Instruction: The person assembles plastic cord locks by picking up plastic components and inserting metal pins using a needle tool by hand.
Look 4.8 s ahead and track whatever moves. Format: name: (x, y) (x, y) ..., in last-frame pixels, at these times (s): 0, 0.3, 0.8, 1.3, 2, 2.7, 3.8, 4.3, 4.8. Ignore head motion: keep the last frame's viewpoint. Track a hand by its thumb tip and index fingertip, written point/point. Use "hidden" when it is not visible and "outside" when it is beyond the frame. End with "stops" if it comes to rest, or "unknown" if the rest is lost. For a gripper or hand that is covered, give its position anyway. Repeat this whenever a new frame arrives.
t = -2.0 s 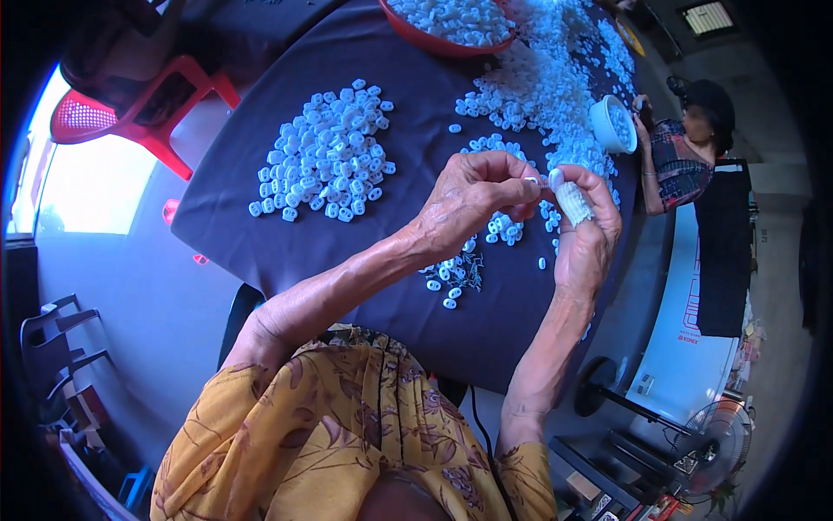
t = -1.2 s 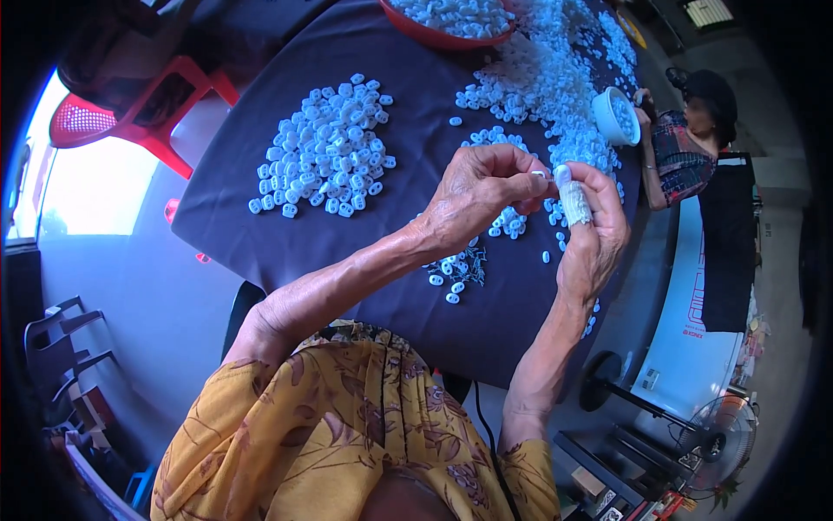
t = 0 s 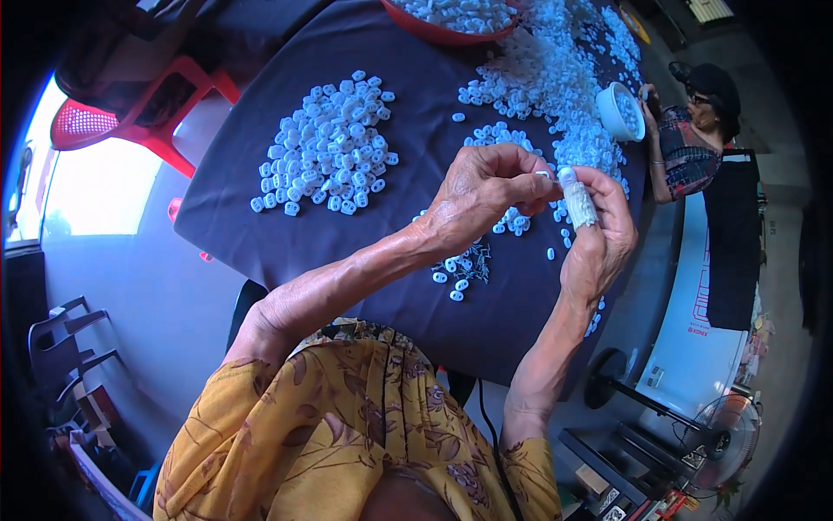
white oval plastic cord lock shell: (566, 176) (565, 175) (565, 176) (568, 176) (559, 175) (552, 177) (539, 183) (534, 191) (529, 199)
left hand: (550, 179)/(549, 183) (548, 178)/(548, 182) (549, 177)/(545, 183) (543, 182)/(542, 186) (545, 174)/(542, 182) (547, 180)/(545, 181) (526, 174)/(530, 184) (536, 180)/(533, 190) (529, 181)/(524, 198)
right hand: (574, 194)/(576, 169) (582, 215)/(576, 172) (580, 198)/(579, 172) (584, 200)/(581, 177) (577, 197)/(574, 173) (568, 198)/(565, 175) (535, 201)/(543, 168) (534, 209)/(537, 171) (531, 213)/(535, 180)

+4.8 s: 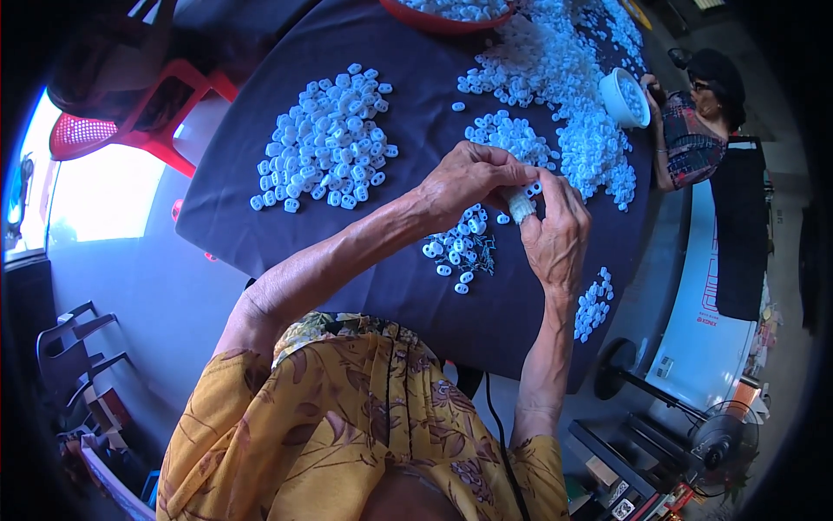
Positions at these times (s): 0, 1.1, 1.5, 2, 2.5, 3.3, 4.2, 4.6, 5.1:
white oval plastic cord lock shell: (532, 189) (533, 203) (535, 206) (533, 207) (534, 196) (552, 190) (500, 249) stops
white oval plastic cord lock shell: hidden hidden hidden hidden hidden hidden hidden (513, 223) (549, 184)
small white plastic cord lock insert: hidden hidden hidden hidden hidden (528, 196) (514, 176) (505, 178) (528, 175)
left hand: (532, 170)/(527, 187) (531, 184)/(531, 198) (531, 192)/(531, 203) (529, 189)/(530, 203) (530, 182)/(526, 194) (528, 191)/(524, 197) (510, 177)/(506, 184) (503, 180)/(502, 183) (526, 182)/(531, 180)
right hand: (536, 202)/(538, 169) (533, 213)/(542, 205) (532, 214)/(544, 205) (529, 211)/(542, 207) (534, 208)/(539, 189) (558, 200)/(551, 186) (512, 226)/(510, 213) (513, 225)/(515, 224) (567, 203)/(556, 171)

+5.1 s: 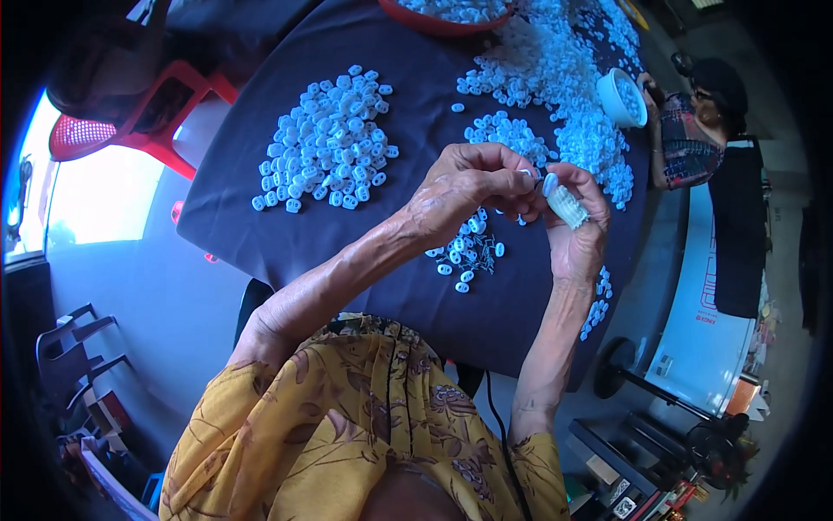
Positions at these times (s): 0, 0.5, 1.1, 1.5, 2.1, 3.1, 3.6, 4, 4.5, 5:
right hand: (567, 201)/(556, 170) (572, 189)/(564, 161) (564, 193)/(562, 163) (560, 195)/(558, 166) (564, 191)/(561, 164) (563, 192)/(563, 166) (556, 192)/(555, 168) (550, 195)/(547, 168) (536, 201)/(539, 173) (527, 200)/(543, 170)

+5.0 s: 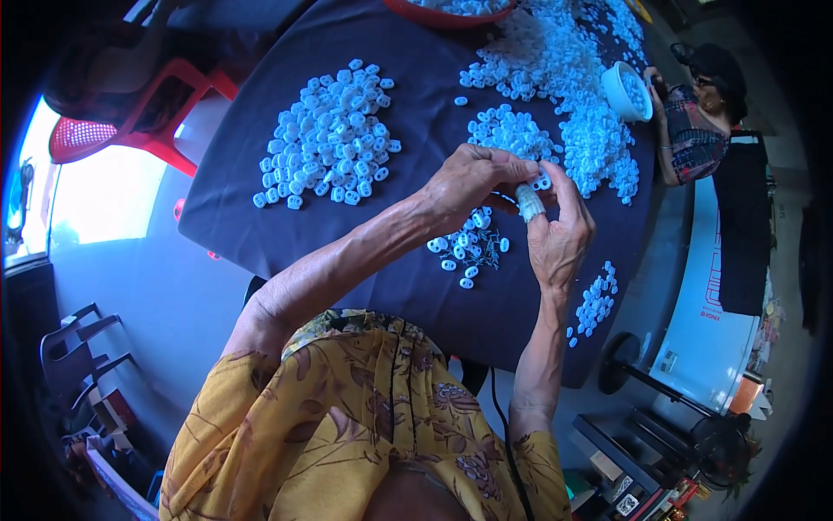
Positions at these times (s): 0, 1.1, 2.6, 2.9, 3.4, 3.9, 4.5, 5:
small white plastic cord lock insert: hidden hidden (504, 183) (500, 175) (490, 172) (490, 172) (478, 169) (476, 167)
left hand: (532, 165)/(537, 178) (532, 180)/(527, 187) (500, 171)/(495, 178) (494, 166)/(493, 169) (482, 167)/(483, 167) (484, 165)/(484, 169) (473, 164)/(471, 168) (472, 163)/(470, 166)
right hand: (531, 195)/(547, 164) (558, 193)/(556, 174) (560, 302)/(560, 291) (584, 325)/(584, 315) (567, 309)/(565, 300) (500, 281)/(500, 262) (616, 300)/(617, 292) (607, 282)/(609, 279)

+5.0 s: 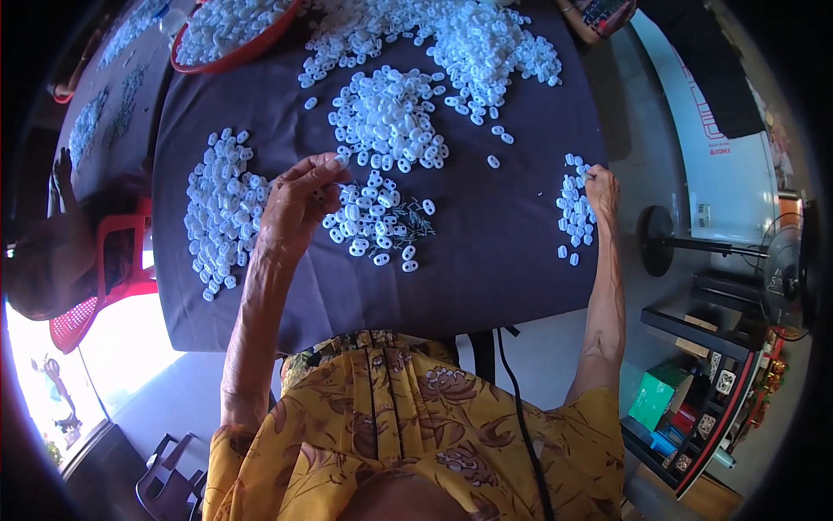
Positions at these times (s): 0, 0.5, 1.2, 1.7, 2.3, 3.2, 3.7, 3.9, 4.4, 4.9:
small white plastic cord lock insert: (341, 160) (345, 163) (376, 166) (387, 163) (374, 153) (379, 150) (381, 151) (385, 155) stops
thin needle tool: hidden hidden (518, 137) (475, 128) (395, 159) (388, 166) (394, 165) (398, 159) (393, 168) (401, 169)
left hand: (331, 161)/(338, 161) (336, 161)/(343, 164) (366, 164)/(371, 167) (374, 163)/(381, 165) (355, 154)/(369, 153) (364, 155)/(375, 155) (366, 153)/(376, 159) (365, 156)/(376, 159) (366, 161)/(377, 161) (371, 161)/(383, 162)
right hand: (587, 174)/(589, 170) (588, 174)/(590, 172) (529, 144)/(512, 126) (492, 131)/(476, 129) (429, 174)/(403, 155) (432, 185)/(396, 160) (440, 184)/(403, 157) (440, 178)/(405, 154) (451, 182)/(400, 160) (462, 178)/(407, 158)

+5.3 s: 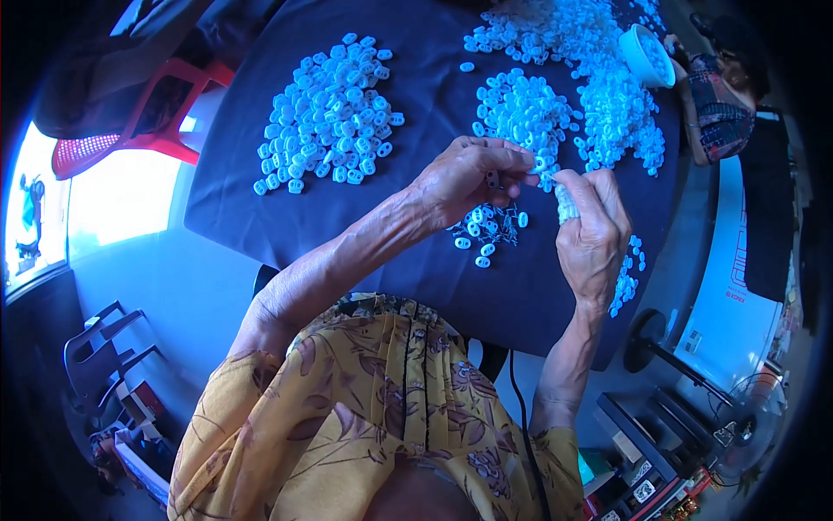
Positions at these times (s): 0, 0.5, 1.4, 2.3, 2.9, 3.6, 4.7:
small white plastic cord lock insert: (539, 164) (542, 162) (540, 169) (541, 174) (525, 191) (513, 169) (519, 138)
thin needle tool: (549, 178) (544, 185) (549, 182) (553, 182) (545, 197) (607, 243) (610, 244)
left hand: (523, 155)/(530, 164) (527, 154)/(530, 161) (526, 159)/(532, 167) (531, 163)/(535, 170) (524, 193)/(527, 190) (508, 160)/(507, 166) (510, 127)/(518, 138)
right hand: (589, 216)/(567, 175) (586, 219)/(561, 182) (586, 217)/(563, 179) (582, 214)/(562, 180) (558, 210)/(546, 195) (610, 249)/(616, 241) (563, 157)/(560, 151)

